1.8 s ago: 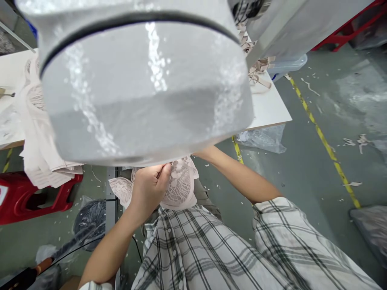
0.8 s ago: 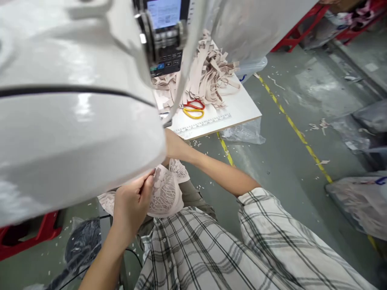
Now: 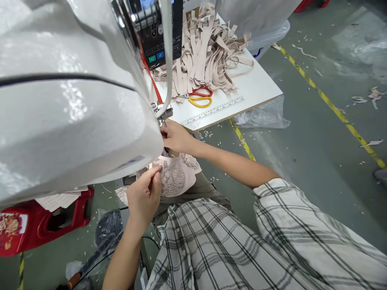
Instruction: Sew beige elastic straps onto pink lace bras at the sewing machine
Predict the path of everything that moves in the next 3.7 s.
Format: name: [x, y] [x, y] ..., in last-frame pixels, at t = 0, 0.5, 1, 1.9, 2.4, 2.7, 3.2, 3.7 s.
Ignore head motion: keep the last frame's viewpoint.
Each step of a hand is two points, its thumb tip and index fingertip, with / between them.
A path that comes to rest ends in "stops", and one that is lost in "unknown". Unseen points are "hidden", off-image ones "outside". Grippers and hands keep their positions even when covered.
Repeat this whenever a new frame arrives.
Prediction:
pink lace bra: [172, 176] [170, 172] [170, 171] [174, 166] [169, 171] [167, 171] [171, 169] [172, 191]
left hand: [156, 175]/[159, 168] [156, 178]/[152, 167] [175, 177]/[166, 160] [173, 173]/[167, 157] [150, 172]/[146, 165] [147, 172]/[145, 170] [151, 174]/[145, 172] [164, 185]/[167, 188]
right hand: [154, 141]/[152, 138] [156, 141]/[156, 141] [156, 140]/[158, 141] [157, 137]/[155, 138] [170, 152]/[172, 149] [171, 165]/[175, 157] [173, 168]/[174, 154] [185, 201]/[188, 206]

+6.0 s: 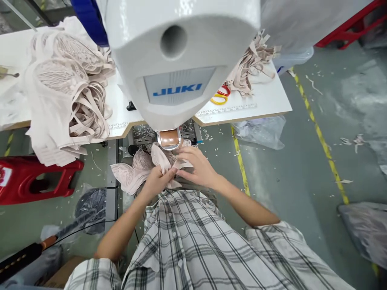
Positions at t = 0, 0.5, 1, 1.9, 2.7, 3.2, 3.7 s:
pink lace bra: [169, 164] [167, 160] [169, 159] [174, 158] [180, 154] [182, 153] [173, 160]
left hand: [176, 167]/[172, 179] [167, 161]/[169, 163] [174, 161]/[173, 162] [178, 164]/[174, 166] [184, 163]/[180, 166] [185, 158]/[179, 160] [147, 171]/[157, 147]
right hand: [176, 171]/[175, 161] [188, 159]/[185, 161] [179, 161]/[175, 162] [185, 165]/[182, 167] [189, 162]/[187, 158] [188, 158]/[188, 163] [187, 155]/[180, 155]

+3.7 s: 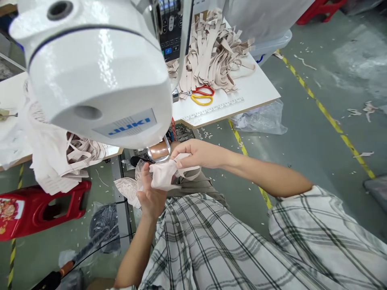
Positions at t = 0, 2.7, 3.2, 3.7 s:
pink lace bra: [163, 173] [148, 160] stops
left hand: [139, 189]/[148, 161] [165, 163]/[158, 145] stops

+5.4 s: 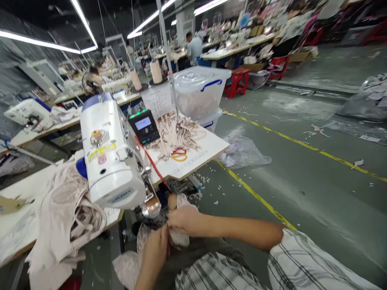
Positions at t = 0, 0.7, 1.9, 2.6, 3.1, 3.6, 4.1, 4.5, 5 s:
pink lace bra: [175, 232] [162, 224] [166, 225] [162, 220] [162, 224] [160, 224] [159, 224] [159, 224] [158, 228]
red and yellow scissors: [177, 154] [177, 154] [177, 154] [183, 167] [181, 227] [187, 232] [179, 231] [194, 202] [185, 176]
left hand: [167, 220]/[171, 240] [162, 226]/[167, 233] [162, 222]/[166, 236] [154, 220]/[158, 231] [158, 222]/[163, 230] [152, 224]/[156, 233] [153, 225]/[156, 236] [150, 224]/[153, 232] [162, 230]/[165, 241]
right hand: [172, 224]/[174, 228] [164, 225]/[164, 224] [167, 228]/[164, 229] [185, 170]/[185, 165] [183, 233]/[178, 222] [191, 242]/[181, 226] [179, 235]/[172, 225] [189, 203]/[186, 197] [172, 225]/[170, 229]

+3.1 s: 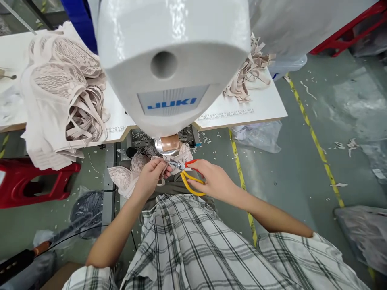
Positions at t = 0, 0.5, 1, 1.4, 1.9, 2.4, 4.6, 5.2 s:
pink lace bra: [171, 164] [169, 164] [167, 163] [169, 164] [165, 166] [182, 168] [157, 150] [153, 150]
red and yellow scissors: [189, 173] [194, 180] [186, 175] [212, 156] [217, 126] [221, 95] stops
left hand: [167, 161]/[169, 169] [160, 160]/[160, 169] [161, 161]/[160, 171] [159, 160]/[159, 168] [172, 171]/[171, 181] [152, 197]/[172, 161] [169, 158]/[163, 140] [168, 156]/[163, 140]
right hand: [190, 179]/[187, 168] [196, 189]/[190, 172] [185, 179]/[179, 168] [209, 156]/[206, 149] [181, 169]/[175, 170] [184, 165]/[179, 174] [171, 117]/[168, 117] [182, 119]/[180, 120]

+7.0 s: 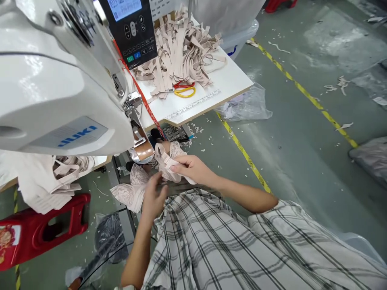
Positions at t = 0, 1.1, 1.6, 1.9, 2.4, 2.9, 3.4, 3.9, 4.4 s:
pink lace bra: [169, 163] [174, 171] [183, 152] [165, 161] [166, 160] [159, 151] hidden hidden hidden
pink lace bra: [132, 191] [132, 191] [132, 191] [132, 191] [126, 197] [194, 183] [178, 162] [173, 171] [167, 180]
beige elastic strap: hidden hidden hidden hidden hidden hidden [182, 50] [176, 114] [167, 155]
right hand: [169, 169]/[173, 173] [161, 173]/[163, 177] [219, 134]/[224, 123] [173, 167]/[166, 157] [155, 188]/[147, 168] [193, 189]/[196, 191] [173, 59]/[176, 57] [170, 104]/[172, 107] [164, 149]/[161, 158]

